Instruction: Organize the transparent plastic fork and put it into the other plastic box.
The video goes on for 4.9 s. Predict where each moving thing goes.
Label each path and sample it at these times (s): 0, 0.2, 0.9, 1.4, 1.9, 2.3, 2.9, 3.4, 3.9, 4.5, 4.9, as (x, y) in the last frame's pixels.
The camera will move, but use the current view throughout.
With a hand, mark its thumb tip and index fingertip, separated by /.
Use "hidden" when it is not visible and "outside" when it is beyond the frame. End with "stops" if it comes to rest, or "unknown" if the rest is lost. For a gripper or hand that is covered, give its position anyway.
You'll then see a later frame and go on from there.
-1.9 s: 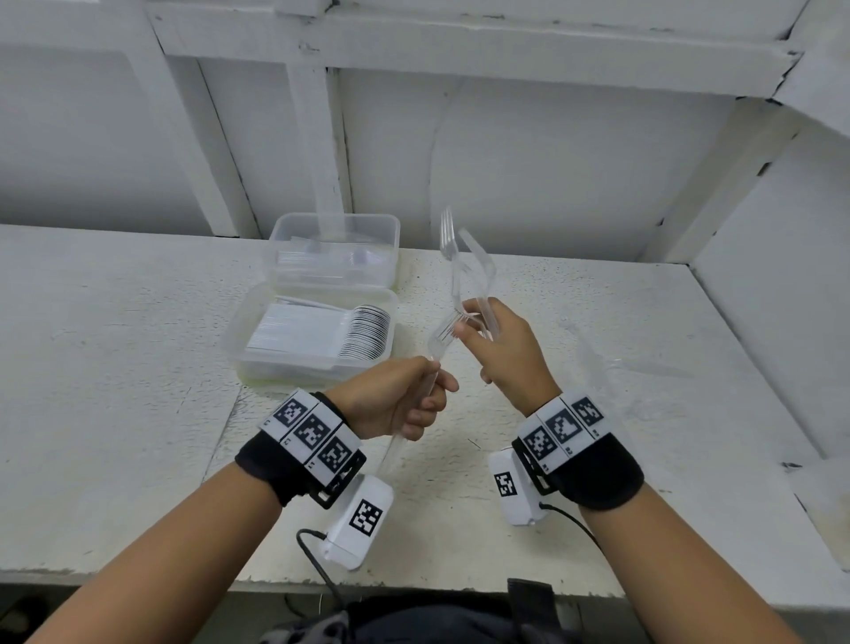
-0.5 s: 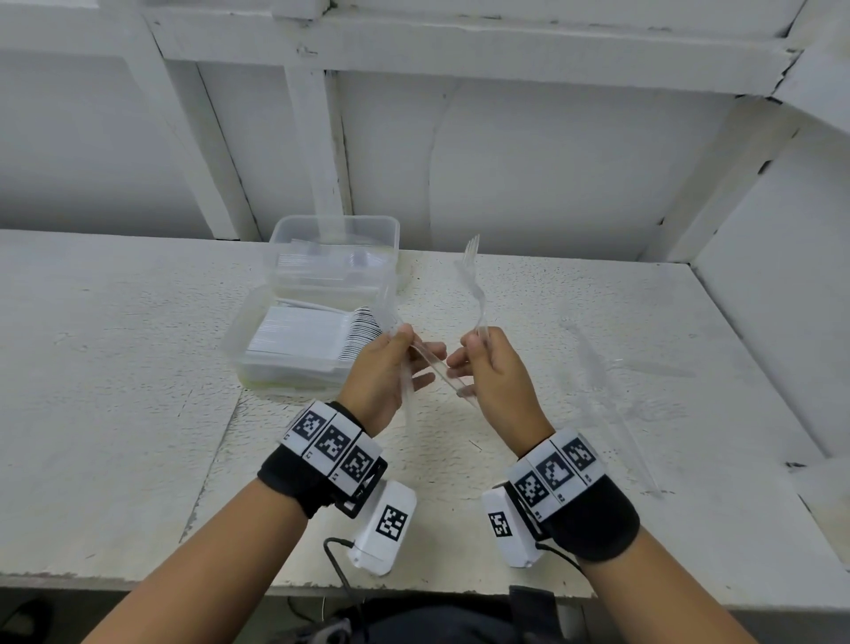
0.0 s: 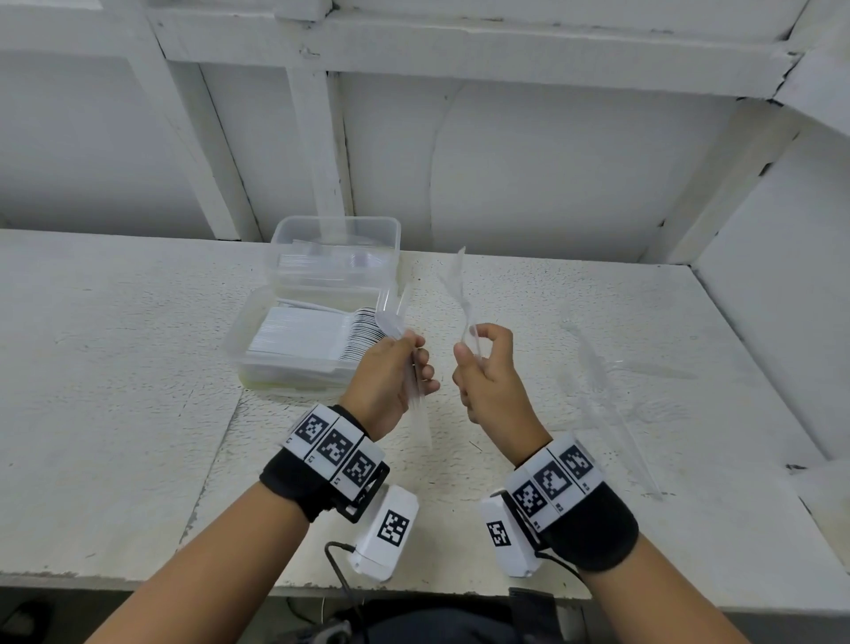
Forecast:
bunch of clear plastic forks: (414, 361) (417, 356) (420, 348) (401, 345) (433, 345) (430, 352) (439, 342) (385, 303) (337, 256) (315, 235) (316, 245)
left hand: (415, 333)/(425, 342) (411, 328)/(425, 341) (419, 324)/(435, 328) (406, 309)/(408, 312) (444, 316)/(467, 326) (452, 328)/(470, 334) (453, 360)/(455, 370) (381, 325)/(376, 335) (340, 257)/(338, 286) (274, 231)/(274, 243) (271, 237)/(277, 241)
right hand: (458, 343)/(464, 330) (449, 347)/(450, 344) (435, 362)/(427, 357) (483, 329)/(465, 332) (452, 327)/(440, 317) (461, 311)/(454, 309) (444, 270)/(458, 280) (413, 297)/(390, 279) (369, 246)/(356, 242) (357, 232)/(347, 227) (356, 243)/(353, 243)

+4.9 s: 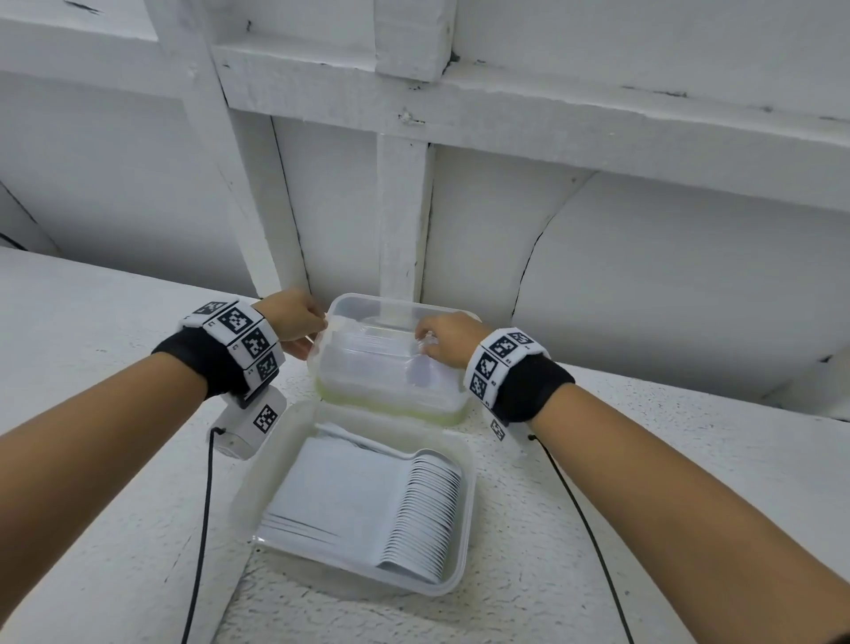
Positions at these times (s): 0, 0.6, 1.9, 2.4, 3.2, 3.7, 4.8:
left hand: (322, 323)/(328, 332) (323, 322)/(328, 326) outside/(707, 639) outside outside outside outside
right hand: (424, 341)/(418, 335) (418, 343)/(413, 342) outside outside outside outside outside

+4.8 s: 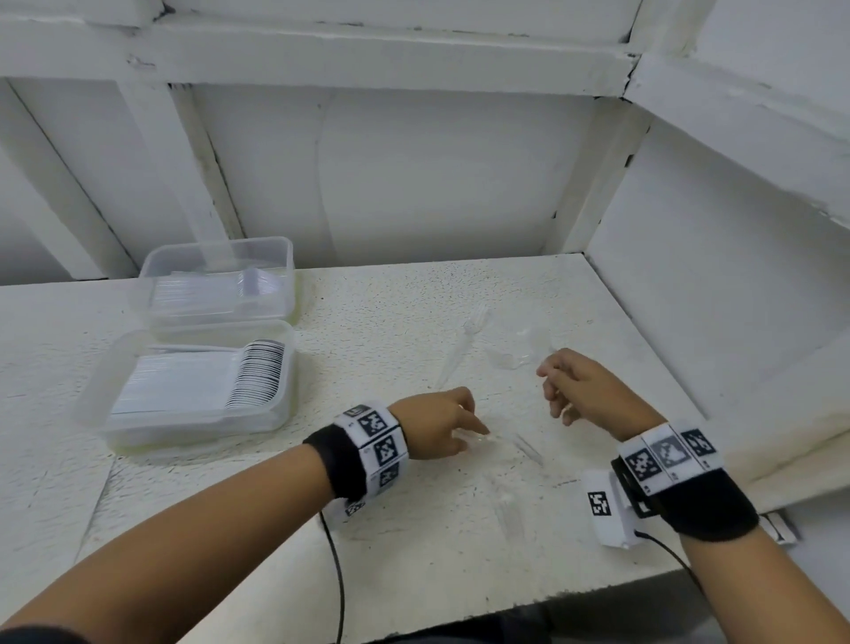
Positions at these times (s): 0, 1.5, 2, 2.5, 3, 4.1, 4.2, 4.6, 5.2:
bunch of clear plastic forks: (511, 392) (555, 339) (439, 313) (408, 326) (397, 333) (344, 353) (343, 354) (344, 354) (315, 360)
left hand: (468, 443)/(488, 430) (462, 349)/(451, 353) (394, 374)/(387, 382) (358, 380)/(360, 387) (341, 385)/(357, 378) (327, 374)/(356, 398) (329, 383)/(363, 391) (336, 369)/(364, 389) (322, 351)/(349, 356)
right hand: (553, 373)/(540, 378) (532, 354)/(524, 363) (410, 325)/(414, 332) (379, 330)/(377, 334) (376, 331)/(395, 300) (343, 334)/(335, 317) (337, 335)/(321, 332) (336, 331)/(320, 315) (330, 351)/(325, 344)

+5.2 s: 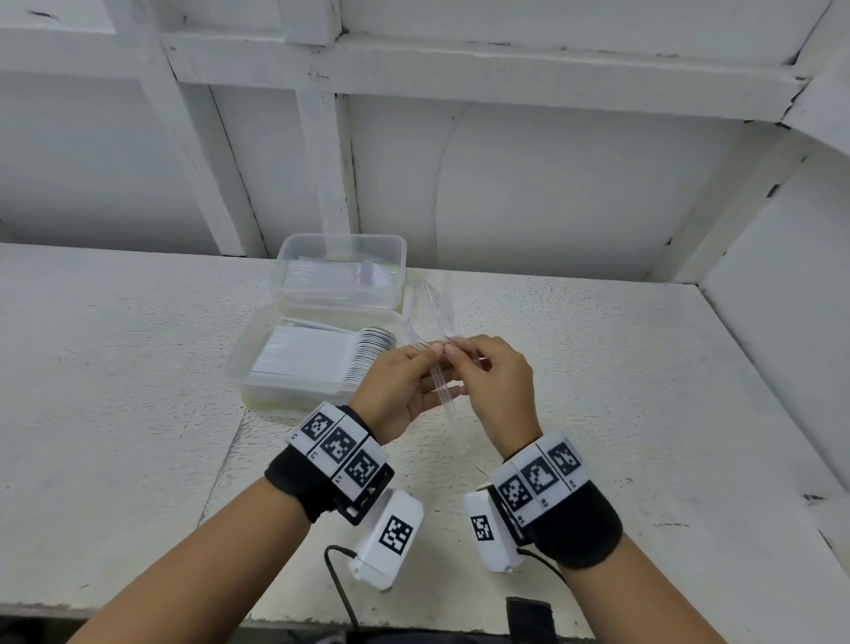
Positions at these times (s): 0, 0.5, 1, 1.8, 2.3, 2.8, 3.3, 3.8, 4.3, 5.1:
bunch of clear plastic forks: (436, 352) (426, 353) (435, 362) (437, 366) (416, 364) (362, 372) (372, 251) (344, 242) (340, 259) (344, 263)
left hand: (443, 344)/(468, 352) (441, 352)/(452, 358) (431, 339)/(452, 346) (442, 344)/(459, 353) (431, 354)/(443, 370) (396, 363)/(398, 377) (327, 235)/(334, 243) (305, 260)/(319, 263) (306, 264)/(325, 260) (317, 275)/(328, 254)
right hand: (450, 345)/(445, 338) (439, 355)/(432, 326) (454, 347)/(439, 338) (451, 340)/(437, 330) (452, 329)/(437, 289) (427, 337)/(393, 314) (422, 231)/(411, 224) (385, 231)/(374, 228) (374, 249)/(360, 249) (373, 253)/(375, 265)

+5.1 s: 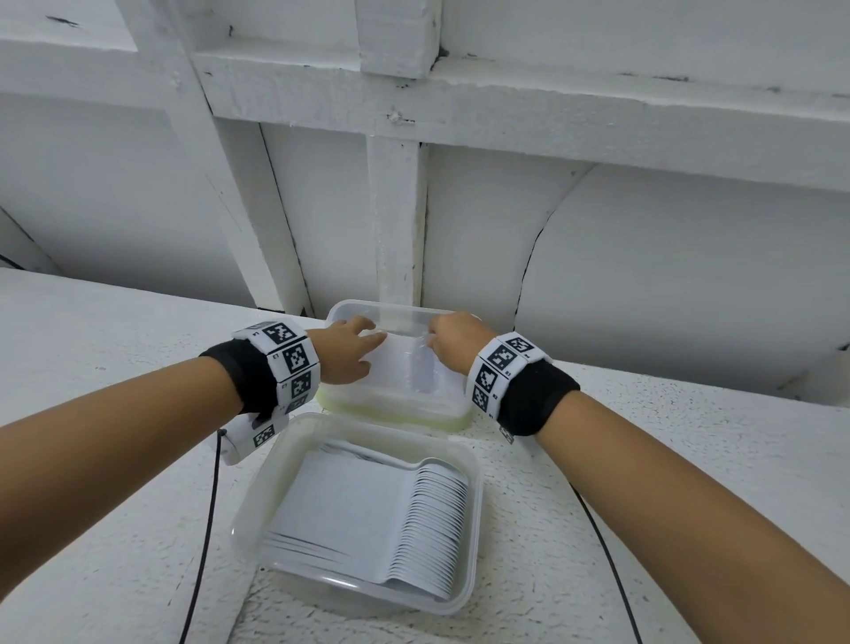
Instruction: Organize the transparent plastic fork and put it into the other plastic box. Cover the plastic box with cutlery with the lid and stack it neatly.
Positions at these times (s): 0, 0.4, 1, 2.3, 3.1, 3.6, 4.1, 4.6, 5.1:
bunch of clear plastic forks: (401, 341) (403, 344) (396, 359) hidden hidden hidden hidden hidden hidden
plastic box of white cutlery: (365, 514) (365, 514) (365, 514) (681, 628) (664, 624) stops
clear lid with green rim: hidden hidden hidden (364, 541) (369, 545) (637, 601) (669, 613) (665, 607) (665, 606)
left hand: (367, 362)/(382, 329) (370, 361)/(378, 323) (331, 347)/(341, 333) (572, 565)/(550, 532) (415, 606)/(453, 589) (542, 500)/(498, 421) (562, 542)/(544, 518) (566, 545)/(556, 523) (572, 541)/(558, 505)
right hand: (440, 334)/(440, 347) (441, 331)/(436, 341) (462, 341)/(458, 346) (822, 637)/(813, 600) (556, 639)/(556, 512) outside (822, 613)/(814, 586) (813, 607)/(792, 578) (813, 612)/(805, 579)

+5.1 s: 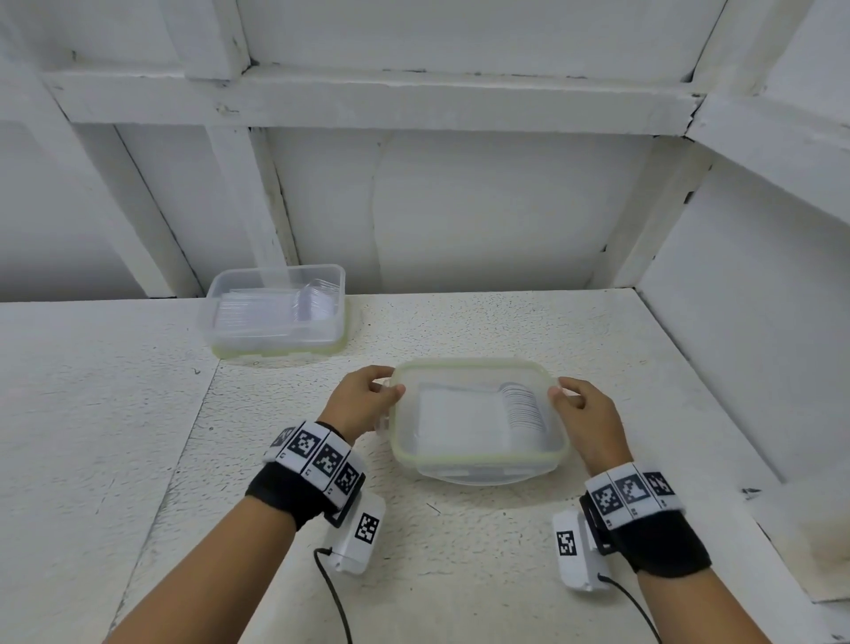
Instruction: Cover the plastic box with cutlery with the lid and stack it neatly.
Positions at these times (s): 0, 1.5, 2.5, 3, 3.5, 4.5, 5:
plastic box of white cutlery: (478, 428) (478, 428) (488, 423) (463, 407) stops
plastic box of clear forks: (276, 311) (276, 311) (276, 311) (276, 311) (280, 310) (286, 426) (291, 432)
clear lid with green rim: (477, 414) (484, 413) (488, 411) (459, 390) stops
left hand: (402, 381)/(398, 368) (475, 472)/(461, 391) (405, 392)/(401, 398) (255, 323)/(264, 330) (201, 303)/(204, 301) (191, 420)/(172, 421) (195, 307)/(191, 315)
right hand: (554, 387)/(558, 376) (477, 396)/(474, 364) (532, 376)/(547, 374) (403, 292)/(413, 293) (331, 295)/(342, 298) (357, 396)/(353, 398) (364, 306)/(366, 315)

